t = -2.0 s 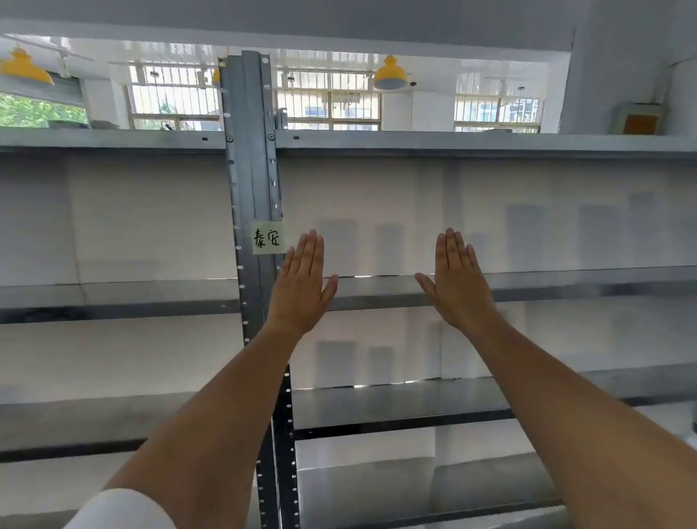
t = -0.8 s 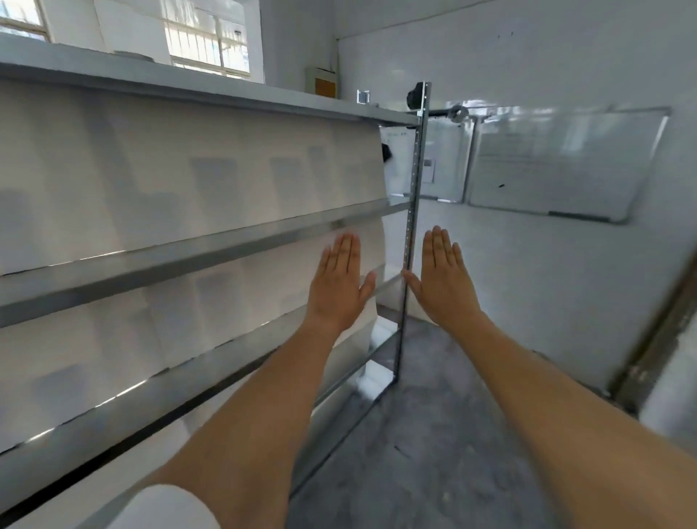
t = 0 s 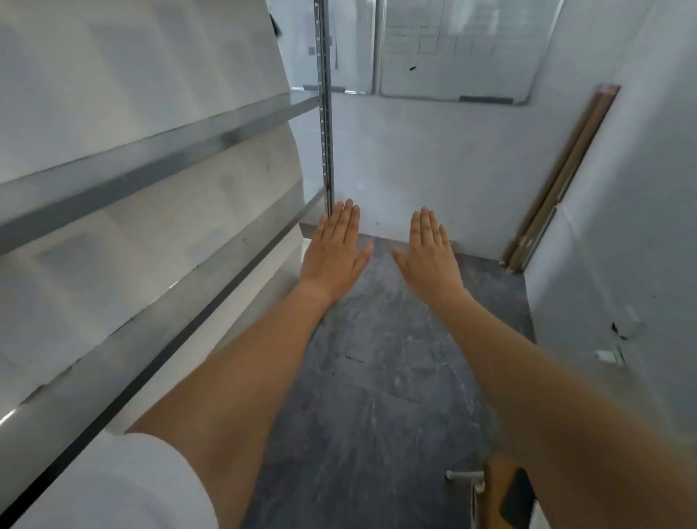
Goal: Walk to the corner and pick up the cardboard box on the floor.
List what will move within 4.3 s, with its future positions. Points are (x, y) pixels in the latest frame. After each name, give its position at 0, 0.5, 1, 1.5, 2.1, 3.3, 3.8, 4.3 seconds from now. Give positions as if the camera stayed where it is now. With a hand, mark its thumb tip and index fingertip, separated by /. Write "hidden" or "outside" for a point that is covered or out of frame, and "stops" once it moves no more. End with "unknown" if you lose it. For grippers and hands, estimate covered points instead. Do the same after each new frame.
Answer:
left hand: (368, 242)/(351, 204) (424, 235)/(407, 206) (442, 222)/(431, 199) (427, 204)/(416, 191) (467, 190)/(454, 181) (468, 165)/(459, 160) (476, 155)/(465, 153) (466, 157)/(459, 154)
right hand: (395, 246)/(421, 213) (434, 243)/(457, 218) (450, 234)/(470, 215) (444, 219)/(462, 203) (470, 205)/(486, 194) (477, 182)/(489, 175) (485, 175)/(494, 169) (476, 173)/(484, 169)

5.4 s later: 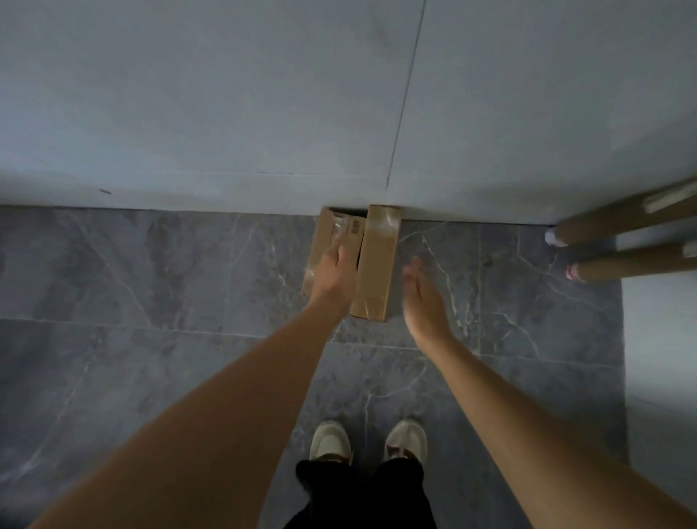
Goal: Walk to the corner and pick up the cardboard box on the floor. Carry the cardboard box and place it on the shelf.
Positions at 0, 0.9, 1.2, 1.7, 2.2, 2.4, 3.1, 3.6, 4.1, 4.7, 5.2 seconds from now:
long cardboard box with green note and shipping label: (376, 262) (383, 263) (386, 244) hidden hidden hidden hidden hidden hidden hidden hidden
left hand: (343, 241)/(345, 238) (370, 244)/(365, 224) (359, 202)/(353, 176) unknown
right hand: (406, 270)/(414, 257) (400, 237)/(385, 238) (414, 189)/(395, 199) unknown

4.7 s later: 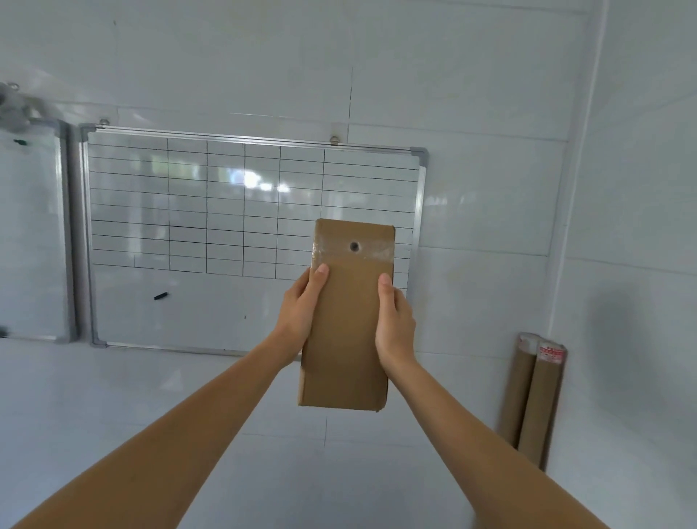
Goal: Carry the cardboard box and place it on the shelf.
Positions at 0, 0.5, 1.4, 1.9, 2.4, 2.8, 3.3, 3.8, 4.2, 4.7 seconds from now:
long cardboard box with green note and shipping label: (348, 314) (361, 307) (369, 306) (383, 296) (373, 295) (367, 306) (360, 339) (384, 294) (380, 266) (363, 305)
left hand: (326, 265)/(337, 269) (370, 276)/(326, 253) (358, 272)/(357, 257) (356, 270)/(348, 253) (357, 267)/(336, 257) (348, 276)/(352, 277) (353, 297)/(361, 298) (338, 286)/(324, 273) (319, 277)/(324, 282) (303, 296)/(305, 303)
right hand: (386, 275)/(375, 284) (387, 270)/(393, 281) (403, 266)/(361, 277) (405, 254)/(432, 262) (389, 258)/(391, 271) (385, 268)/(372, 280) (398, 285)/(392, 288) (429, 260)/(423, 266) (432, 263)/(423, 270) (405, 293)/(415, 285)

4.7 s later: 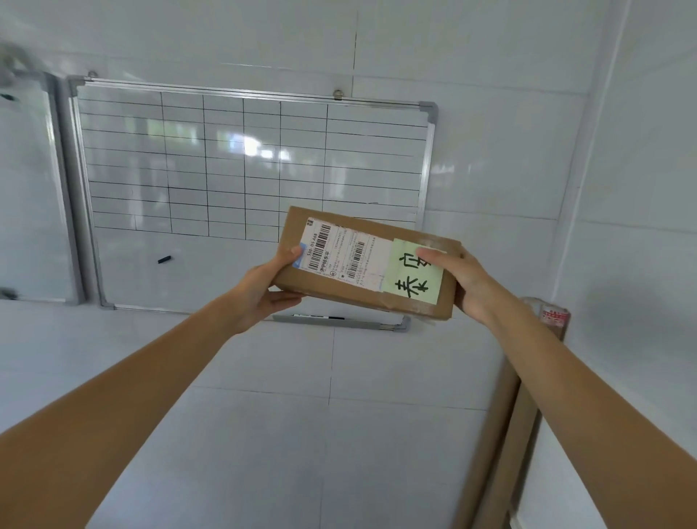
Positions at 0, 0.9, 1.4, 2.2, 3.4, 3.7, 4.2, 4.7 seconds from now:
long cardboard box with green note and shipping label: (368, 264) (336, 228) (357, 263) (357, 299) outside outside hidden hidden
left hand: (308, 253)/(309, 262) (335, 228)/(297, 226) (350, 257)/(337, 237) (320, 252)/(331, 235) outside outside unknown
right hand: (412, 251)/(421, 245) (371, 244)/(389, 259) (389, 230)/(389, 229) (388, 268)/(391, 250) outside outside unknown

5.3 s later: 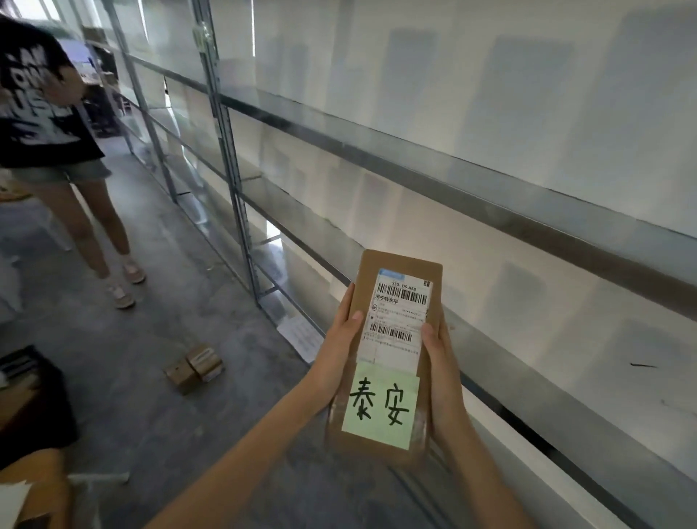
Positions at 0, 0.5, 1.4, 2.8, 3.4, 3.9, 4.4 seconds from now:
long cardboard box with green note and shipping label: (389, 354) (334, 295) (220, 238) (169, 183) (175, 129) (163, 75) (163, 71)
left hand: (367, 314)/(363, 285) (310, 264)/(300, 246) (196, 209)/(193, 203) (159, 158)/(166, 153) (159, 99)/(173, 97) (142, 48)/(160, 47) (138, 41)/(158, 41)
right hand: (416, 326)/(422, 304) (348, 264)/(347, 254) (235, 214)/(234, 210) (185, 168)/(188, 164) (186, 108)/(194, 103) (157, 44)/(188, 48) (153, 39)/(185, 43)

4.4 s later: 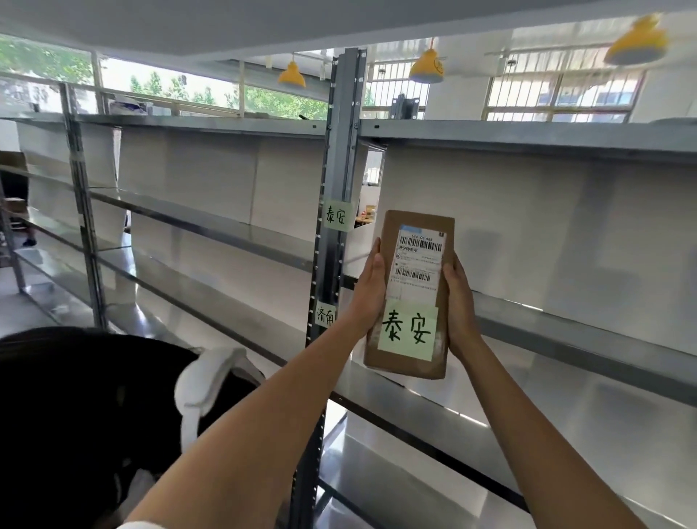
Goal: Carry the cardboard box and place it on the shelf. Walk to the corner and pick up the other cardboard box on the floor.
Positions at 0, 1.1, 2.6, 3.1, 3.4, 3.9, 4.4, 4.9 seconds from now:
long cardboard box with green note and shipping label: (412, 294) (421, 279) (425, 281) (425, 276) stops
left hand: (384, 253)/(385, 246) (383, 272)/(382, 276) (385, 250)/(387, 264) (378, 250)/(384, 261) (377, 249)/(382, 259) (380, 242)/(369, 245) (432, 264)/(422, 241) (485, 301)/(482, 264)
right hand: (441, 260)/(439, 252) (448, 260)/(458, 255) (448, 284)/(474, 278) (443, 275)/(472, 275) (442, 274)/(475, 274) (444, 280)/(479, 271) (470, 278)/(494, 261) (510, 305)/(550, 277)

